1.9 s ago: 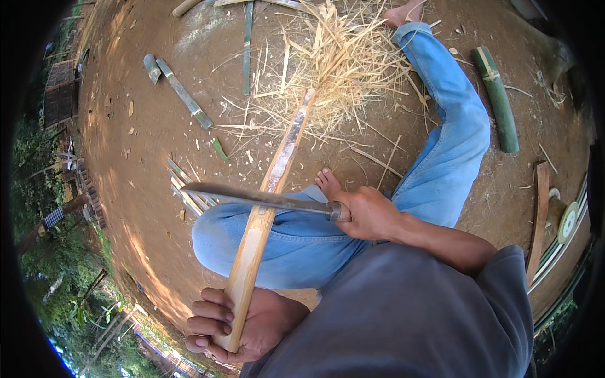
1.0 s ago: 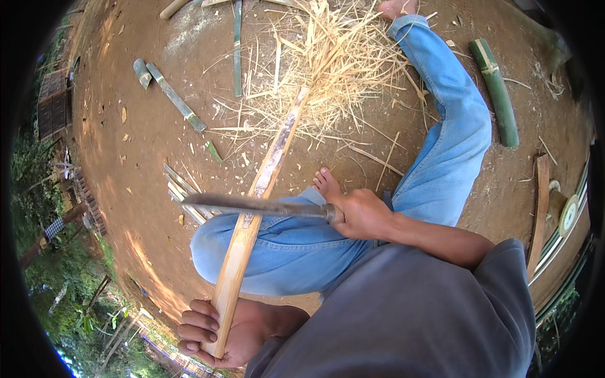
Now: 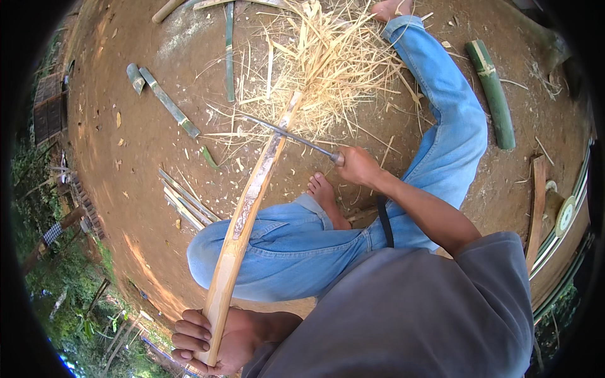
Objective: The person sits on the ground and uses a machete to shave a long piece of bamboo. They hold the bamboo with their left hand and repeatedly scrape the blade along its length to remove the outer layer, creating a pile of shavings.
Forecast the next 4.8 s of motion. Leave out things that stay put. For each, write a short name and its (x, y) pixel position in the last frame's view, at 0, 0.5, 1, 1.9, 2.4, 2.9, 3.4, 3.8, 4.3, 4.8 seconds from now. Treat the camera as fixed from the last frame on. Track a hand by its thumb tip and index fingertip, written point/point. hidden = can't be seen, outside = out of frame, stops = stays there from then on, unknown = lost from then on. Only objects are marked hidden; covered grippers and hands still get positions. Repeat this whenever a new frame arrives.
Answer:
long split bamboo strip: (243, 217) (238, 215) (234, 203) (225, 199) (225, 197) (222, 194) (216, 192) (202, 227) (217, 242) (226, 232)
machete: (301, 140) (284, 153) (303, 123) (299, 125) (296, 135) (304, 114) (324, 107) (308, 115) (274, 171) (268, 210)
left hand: (190, 368)/(195, 360) (179, 364)/(185, 356) (163, 369)/(182, 358) (139, 345)/(159, 341) (135, 347)/(152, 339) (129, 339)/(151, 337) (120, 326)/(140, 327) (137, 343)/(158, 337) (161, 354)/(181, 345) (169, 357)/(190, 349)
right hand: (337, 172)/(338, 167) (330, 153)/(334, 151) (338, 145)/(338, 140) (333, 146)/(336, 143) (336, 145)/(340, 142) (336, 131)/(337, 129) (346, 130)/(351, 129) (326, 142)/(333, 135) (314, 208)/(318, 195) (322, 214)/(321, 202)

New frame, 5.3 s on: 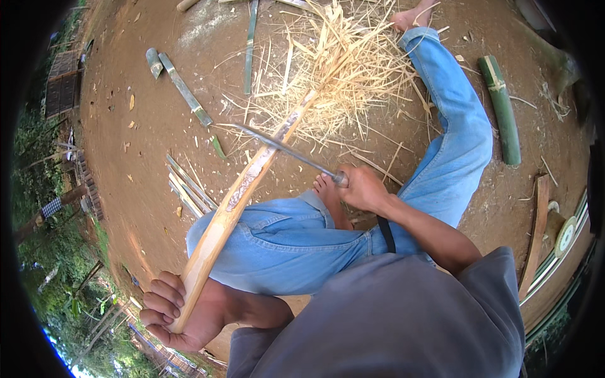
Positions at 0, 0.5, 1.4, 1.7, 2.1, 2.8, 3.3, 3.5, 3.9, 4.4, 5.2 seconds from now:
long split bamboo strip: (233, 203) (225, 191) (212, 184) (212, 188) (214, 188) (215, 186) (216, 202) (219, 202) (231, 190) (227, 184) (222, 208)
machete: (297, 156) (254, 215) (343, 126) (244, 207) (271, 170) (333, 121) (288, 156) (270, 189) (318, 136) (307, 141) (295, 152)
left hand: (146, 324)/(171, 323) (130, 324)/(150, 303) (114, 301)/(119, 283) (118, 306)/(124, 288) (125, 309)/(128, 291) (126, 306)/(130, 287) (134, 313)/(140, 295) (134, 315)/(147, 300) (141, 320)/(156, 307) (133, 311)/(144, 298) (139, 314)/(165, 312)
right hand: (338, 187)/(341, 177) (317, 215)/(318, 198) (356, 170)/(360, 174) (316, 217)/(319, 200) (325, 207)/(324, 196) (351, 161)/(352, 156) (336, 187)/(335, 178) (326, 205)/(324, 192) (344, 171)/(349, 169) (347, 162)/(349, 164) (331, 193)/(335, 187)

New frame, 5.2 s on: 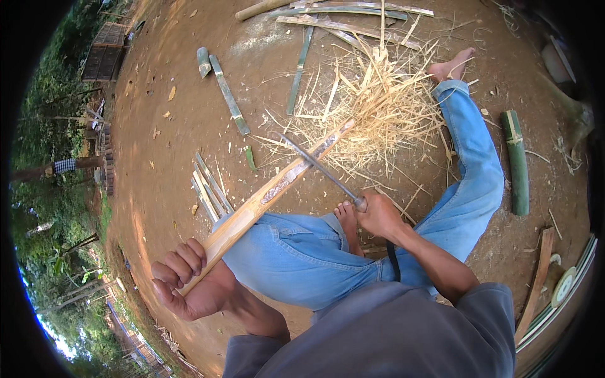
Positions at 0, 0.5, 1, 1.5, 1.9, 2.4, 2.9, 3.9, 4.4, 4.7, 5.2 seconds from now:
long split bamboo strip: (261, 200) (245, 180) (258, 179) (261, 164) (262, 165) (262, 166) (260, 166) (260, 174) (274, 176) (277, 173) (272, 165)
machete: (326, 172) (334, 153) (327, 152) (355, 129) (355, 135) (339, 151) (347, 145) (347, 149) (368, 140) (375, 137) (309, 167)
left hand: (150, 279)/(177, 285) (125, 236)/(151, 250) (131, 246)/(160, 265) (123, 234)/(148, 256) (118, 232)/(143, 251) (119, 242)/(146, 256) (120, 239)/(144, 254) (138, 262)/(157, 261) (163, 300)/(170, 274) (167, 298)/(171, 273) (139, 259)/(151, 264)
right hand: (352, 214)/(356, 210) (361, 193)/(365, 189) (358, 183)/(360, 179) (367, 159)/(370, 161) (367, 163)/(371, 165) (368, 175)/(371, 173) (375, 167)/(377, 166) (376, 170)/(378, 171) (381, 172)/(381, 170) (387, 167)/(388, 168) (355, 179)/(357, 176)

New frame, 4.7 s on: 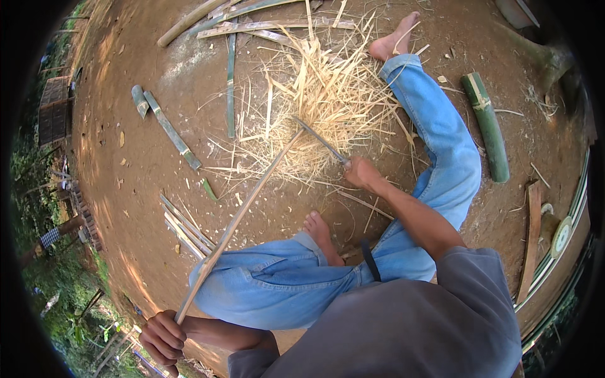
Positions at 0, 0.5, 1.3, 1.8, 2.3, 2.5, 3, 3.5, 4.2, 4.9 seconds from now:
long split bamboo strip: (228, 234) (222, 225) (215, 216) (212, 219) (209, 222) (208, 222) (204, 230) (203, 229) (207, 238) (205, 229)
machete: (325, 144) (264, 200) (306, 150) (299, 155) (313, 144) (305, 156) (300, 164) (302, 170) (273, 211) (276, 196)
left hand: (182, 375)/(176, 352) (149, 355)/(159, 349) (130, 333)/(148, 339) (127, 317)/(144, 330) (124, 314)/(142, 328) (124, 312)/(143, 327) (126, 316)/(142, 322) (125, 322)/(139, 318) (138, 325)/(147, 328) (133, 319)/(140, 321)
right hand: (345, 172)/(347, 171) (313, 199)/(315, 194) (332, 172)/(335, 172) (322, 182)/(325, 178) (332, 169)/(335, 168) (336, 173)/(338, 169) (321, 198)/(324, 191) (335, 185)/(339, 181) (318, 214)/(317, 206) (316, 207)/(318, 202)

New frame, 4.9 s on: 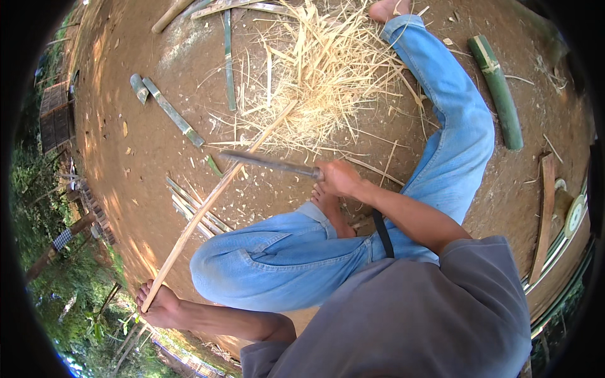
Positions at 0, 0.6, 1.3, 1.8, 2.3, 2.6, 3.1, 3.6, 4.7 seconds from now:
long split bamboo strip: (207, 203) (196, 205) (202, 198) (184, 215) (179, 238) (186, 244) (187, 228) (190, 208) (193, 220)
machete: (281, 165) (284, 153) (303, 119) (310, 118) (220, 222) (236, 211) (249, 196) (307, 124) (266, 181)
left hand: (136, 303)/(142, 304) (130, 303)/(134, 296) (131, 298)/(132, 281) (130, 290)/(131, 282) (137, 301)/(134, 295) (147, 308)/(141, 301) (146, 309)/(138, 301) (131, 305)/(127, 295) (142, 316)/(132, 304)
right hand: (324, 175)/(326, 170) (323, 173)/(324, 167) (330, 144)/(335, 146) (338, 144)/(342, 140) (283, 241)/(284, 231) (302, 231)/(302, 223) (314, 212)/(313, 203) (332, 154)/(338, 155) (314, 202)/(313, 195)

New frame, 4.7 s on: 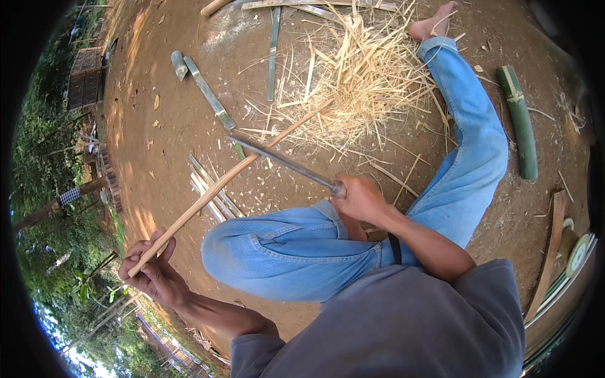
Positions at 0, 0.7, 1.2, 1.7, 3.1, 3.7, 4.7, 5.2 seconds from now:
long split bamboo strip: (218, 184) (222, 178) (225, 184) (228, 183) (232, 198) (240, 188) (245, 173) (238, 174)
machete: (293, 166) (350, 126) (303, 162) (300, 167) (308, 154) (323, 136) (348, 117) (301, 154)
left hand: (141, 267)/(134, 254) (138, 267)/(135, 255) (147, 274)/(140, 263) (151, 277)/(142, 266) (138, 289)/(169, 295) (133, 286)/(166, 297) (119, 276)/(149, 288) (122, 275)/(151, 283)
right hand: (336, 194)/(335, 188) (362, 158)/(366, 159) (342, 192)/(345, 188) (345, 198)/(346, 188) (343, 189)/(344, 180) (348, 169)/(352, 167) (362, 145)/(365, 146) (344, 178)/(346, 171)

